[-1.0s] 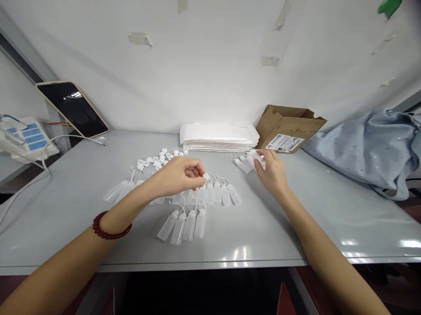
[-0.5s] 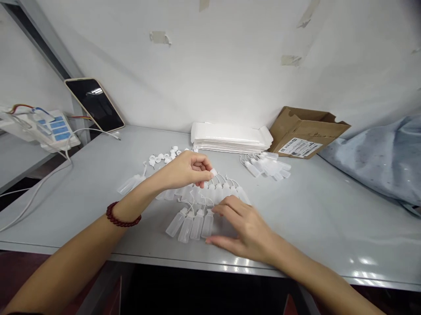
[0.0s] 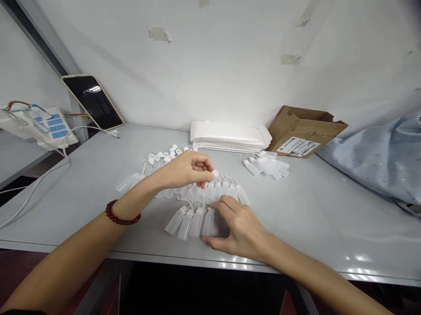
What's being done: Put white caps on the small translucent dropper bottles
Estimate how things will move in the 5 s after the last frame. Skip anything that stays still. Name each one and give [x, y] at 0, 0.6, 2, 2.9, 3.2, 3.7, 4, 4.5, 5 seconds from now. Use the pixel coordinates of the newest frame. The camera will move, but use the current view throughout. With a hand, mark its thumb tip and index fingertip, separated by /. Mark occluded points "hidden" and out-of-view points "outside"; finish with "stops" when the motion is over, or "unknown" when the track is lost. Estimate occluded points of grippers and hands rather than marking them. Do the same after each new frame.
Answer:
small translucent dropper bottle: [208, 223] [245, 205] [240, 181] [241, 187] [243, 185] [245, 193] [247, 195] [248, 195] [248, 200]
small white cap: [215, 174] [216, 187] [224, 176] [233, 185] [236, 181] [237, 188] [238, 191] stops
left hand: [215, 178]/[213, 178] [217, 194]/[213, 191] [231, 181]/[228, 176] [237, 192]/[238, 185] [240, 183]/[242, 182] [241, 193]/[244, 189] [242, 195]/[241, 191] [236, 193]/[246, 192] [241, 189]/[231, 203]
right hand: [206, 239]/[210, 210] [250, 219]/[235, 196] [253, 186]/[238, 177] [240, 182]/[242, 192] [239, 186]/[243, 196] [244, 184]/[248, 194] [244, 185]/[250, 193] [240, 184]/[243, 193] [234, 198]/[240, 191]

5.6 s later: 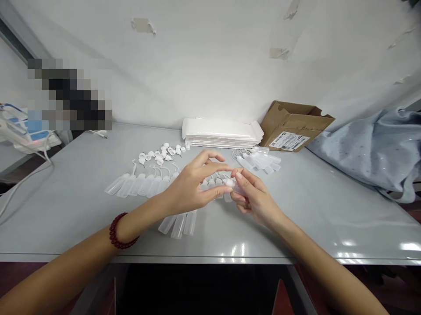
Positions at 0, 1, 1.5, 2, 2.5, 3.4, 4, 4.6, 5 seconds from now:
small translucent dropper bottle: [238, 187] [236, 189] [238, 191] [234, 194] [236, 189] [267, 158] [265, 160] hidden hidden
small translucent dropper bottle: [189, 223] [189, 223] [189, 223] [189, 223] [189, 223] [189, 223] [189, 223] [190, 222] [203, 206]
small white cap: [230, 184] [229, 188] [230, 190] [225, 192] [225, 186] hidden hidden hidden hidden
small white cap: hidden hidden hidden hidden hidden [171, 156] [177, 153] [180, 152] [196, 157]
left hand: [230, 187]/[234, 175] [229, 187]/[226, 197] [223, 192]/[228, 197] [229, 196]/[210, 204] [226, 189]/[224, 194] [167, 160]/[172, 159] [175, 157]/[177, 159] [180, 157]/[180, 154] [198, 159]/[195, 160]
right hand: [234, 172]/[234, 181] [235, 180]/[234, 186] [235, 171]/[234, 187] [231, 176]/[231, 190] [230, 173]/[234, 186] [263, 157]/[262, 155] [213, 202]/[213, 191] [187, 238]/[191, 204] [200, 225]/[200, 189]

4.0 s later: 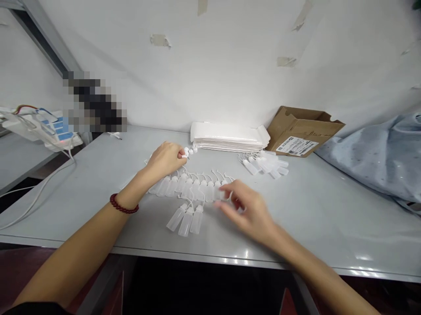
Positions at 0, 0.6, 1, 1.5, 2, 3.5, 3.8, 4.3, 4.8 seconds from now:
small translucent dropper bottle: [197, 220] [197, 221] [210, 205] [226, 186] [226, 186] [231, 190] [233, 190] [235, 192] [236, 192]
small white cap: [185, 155] [188, 154] [203, 159] [225, 167] [223, 170] [223, 186] [225, 185] [226, 189] [230, 189]
left hand: [183, 159]/[185, 160] [188, 158]/[188, 156] [205, 161]/[203, 162] [226, 164]/[227, 175] [227, 166]/[226, 176] [225, 188]/[228, 189] [228, 183]/[214, 195] [227, 189]/[224, 200] [232, 192]/[232, 197]
right hand: [219, 202]/[219, 193] [193, 236]/[197, 204] [206, 224]/[207, 189] [221, 201]/[225, 166] [226, 202]/[224, 168] [225, 186]/[226, 197] [226, 191]/[223, 189] [230, 183]/[233, 189] [234, 192]/[236, 190]

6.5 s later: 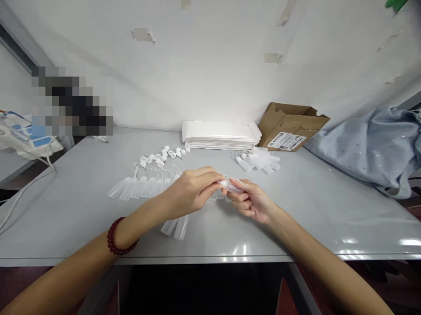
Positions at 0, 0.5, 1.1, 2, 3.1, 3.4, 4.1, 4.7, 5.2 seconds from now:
small translucent dropper bottle: [234, 188] [267, 156] hidden hidden hidden hidden hidden hidden hidden
small translucent dropper bottle: [181, 227] [181, 227] [181, 227] [184, 225] [223, 175] [221, 182] [217, 183] [221, 178] [223, 179]
small white cap: hidden hidden [181, 154] [183, 154] [195, 145] [214, 165] [211, 167] [210, 169] [213, 176]
left hand: [220, 184]/[230, 185] [179, 146]/[185, 146] [177, 156]/[183, 157] [180, 153]/[184, 153] [200, 145]/[197, 148] [218, 163]/[215, 164] [215, 163]/[216, 174] [214, 167]/[213, 172] [217, 177]/[220, 174]
right hand: [229, 178]/[225, 195] [264, 155]/[263, 146] [257, 159]/[254, 152] [169, 255]/[186, 212] [213, 188]/[225, 163] [212, 199]/[220, 170] [212, 202]/[214, 171] [220, 187]/[218, 175] [227, 175]/[220, 174]

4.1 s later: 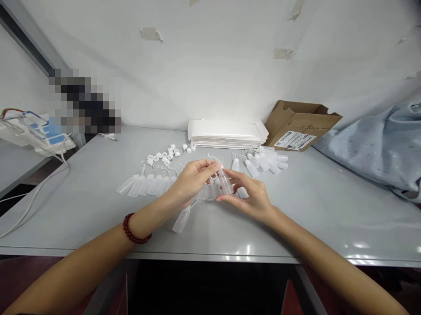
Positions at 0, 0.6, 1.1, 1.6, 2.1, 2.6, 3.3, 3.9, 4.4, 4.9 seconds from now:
small translucent dropper bottle: [224, 182] [227, 177] [229, 178] [232, 179] [233, 183] [234, 187] [233, 185] [241, 186] [239, 187] [242, 190]
small white cap: [218, 165] [217, 167] [219, 175] [224, 178] [226, 181] [228, 185] [229, 184] [231, 184] [231, 185] [234, 187]
left hand: [222, 162]/[222, 173] [221, 166]/[219, 171] [224, 176]/[227, 173] [225, 178]/[231, 177] [230, 181]/[228, 184] [229, 188]/[233, 189] [234, 186]/[224, 198] [232, 189]/[229, 189] [231, 187]/[226, 195] [228, 190]/[232, 193]
right hand: [218, 201]/[221, 169] [227, 186]/[225, 173] [234, 174]/[226, 173] [230, 174]/[230, 186] [229, 180]/[228, 190] [231, 181]/[238, 191] [232, 182]/[234, 191] [234, 179]/[241, 187] [232, 177]/[242, 189] [231, 174]/[244, 193]

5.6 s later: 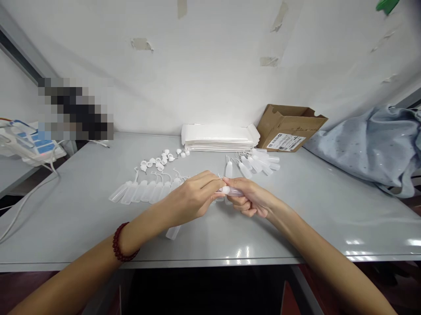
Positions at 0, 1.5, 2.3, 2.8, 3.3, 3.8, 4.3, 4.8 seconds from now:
small translucent dropper bottle: [234, 192] [259, 158] hidden hidden hidden hidden hidden hidden
small translucent dropper bottle: [173, 232] [173, 232] [174, 226] [174, 226] [196, 185] [202, 179] [204, 176] [205, 180]
small white cap: hidden [172, 160] [177, 162] [181, 163] [199, 157] [207, 164] stops
left hand: [222, 194]/[225, 196] [171, 160]/[171, 160] [174, 163]/[175, 166] [181, 165]/[181, 165] [200, 152]/[201, 161] [209, 161]/[212, 167] [208, 161]/[212, 166] [208, 161]/[213, 171]
right hand: [222, 176]/[234, 195] [249, 160]/[262, 160] [169, 245]/[186, 209] [166, 243]/[184, 217] [203, 197]/[203, 165] [206, 195]/[209, 160] [208, 193]/[208, 164] [209, 193]/[209, 170]

